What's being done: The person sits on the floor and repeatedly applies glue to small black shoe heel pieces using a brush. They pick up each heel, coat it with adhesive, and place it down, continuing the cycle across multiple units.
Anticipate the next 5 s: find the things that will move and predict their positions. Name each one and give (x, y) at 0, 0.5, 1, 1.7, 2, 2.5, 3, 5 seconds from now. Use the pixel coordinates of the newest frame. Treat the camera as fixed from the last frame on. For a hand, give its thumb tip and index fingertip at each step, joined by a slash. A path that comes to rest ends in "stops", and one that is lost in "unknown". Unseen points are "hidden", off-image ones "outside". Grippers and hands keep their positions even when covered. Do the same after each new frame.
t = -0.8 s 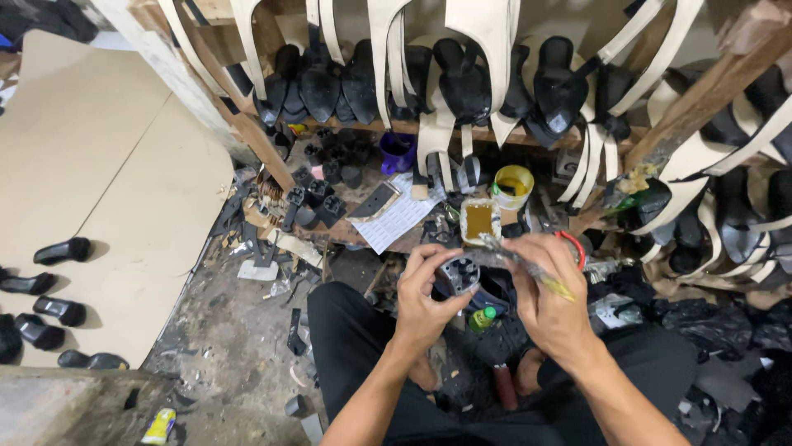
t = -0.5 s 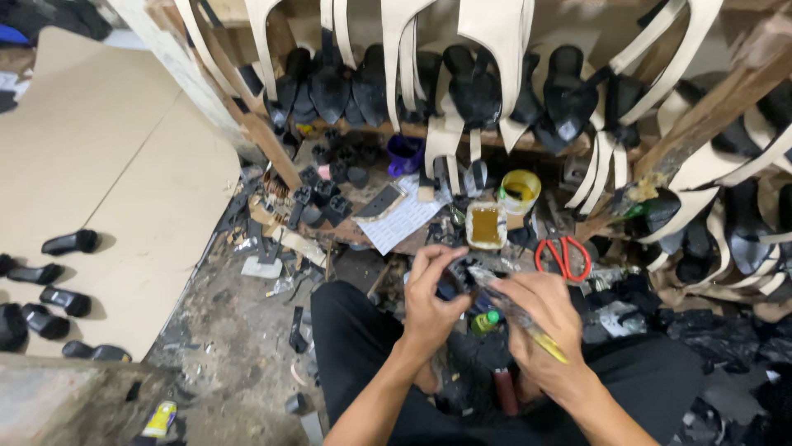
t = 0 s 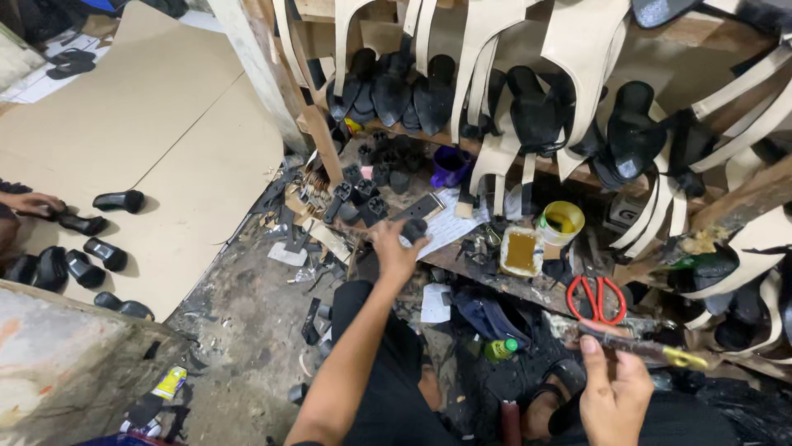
black shoe heel piece: (413, 229) (399, 195) stops
yellow-handled glue brush: (625, 344) (613, 362) (596, 352) (469, 220) (452, 204) (459, 233) (613, 348) hidden
purple plastic cup: (450, 166) (450, 166) (450, 166) (450, 166) (450, 166) (439, 182) (509, 286) (579, 396)
left hand: (429, 240)/(410, 219) (405, 203)/(395, 185) (401, 202)/(402, 183) (398, 197)/(387, 168) (385, 193)/(370, 167) (368, 192)/(353, 167) (377, 208)/(368, 180) (390, 218)/(391, 190)
right hand: (588, 339)/(586, 325) (582, 357)/(583, 346) (572, 347)/(573, 337) (456, 208)/(453, 203) (441, 178)/(436, 180) (445, 213)/(441, 225) (556, 338)/(556, 346) (551, 405)/(558, 412)

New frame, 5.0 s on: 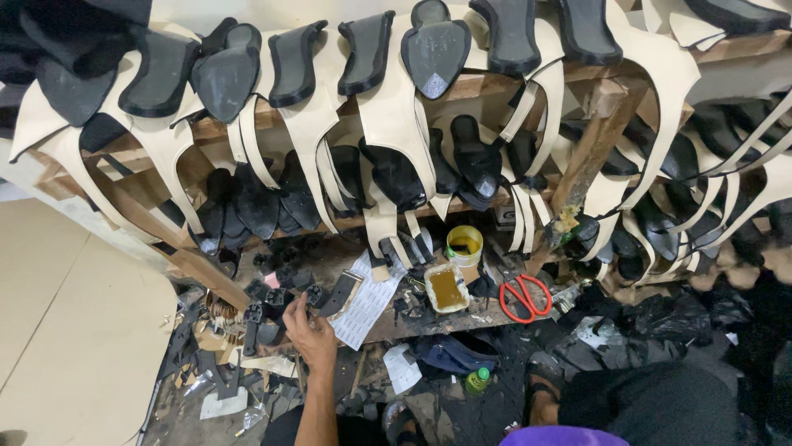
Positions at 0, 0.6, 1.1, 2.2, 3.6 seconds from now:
yellow-handled glue brush: hidden (532, 364) (538, 321) (525, 292) (500, 364)
purple plastic cup: (563, 437) (487, 326) (512, 281) (513, 228) (509, 233)
left hand: (317, 319)/(304, 293) (373, 354)/(369, 328) (421, 381)/(425, 359) (424, 382)/(424, 361) (384, 348)/(379, 325)
right hand: outside (509, 360)/(513, 380) (521, 308)/(519, 324) (514, 246)/(510, 257) (488, 347)/(482, 360)

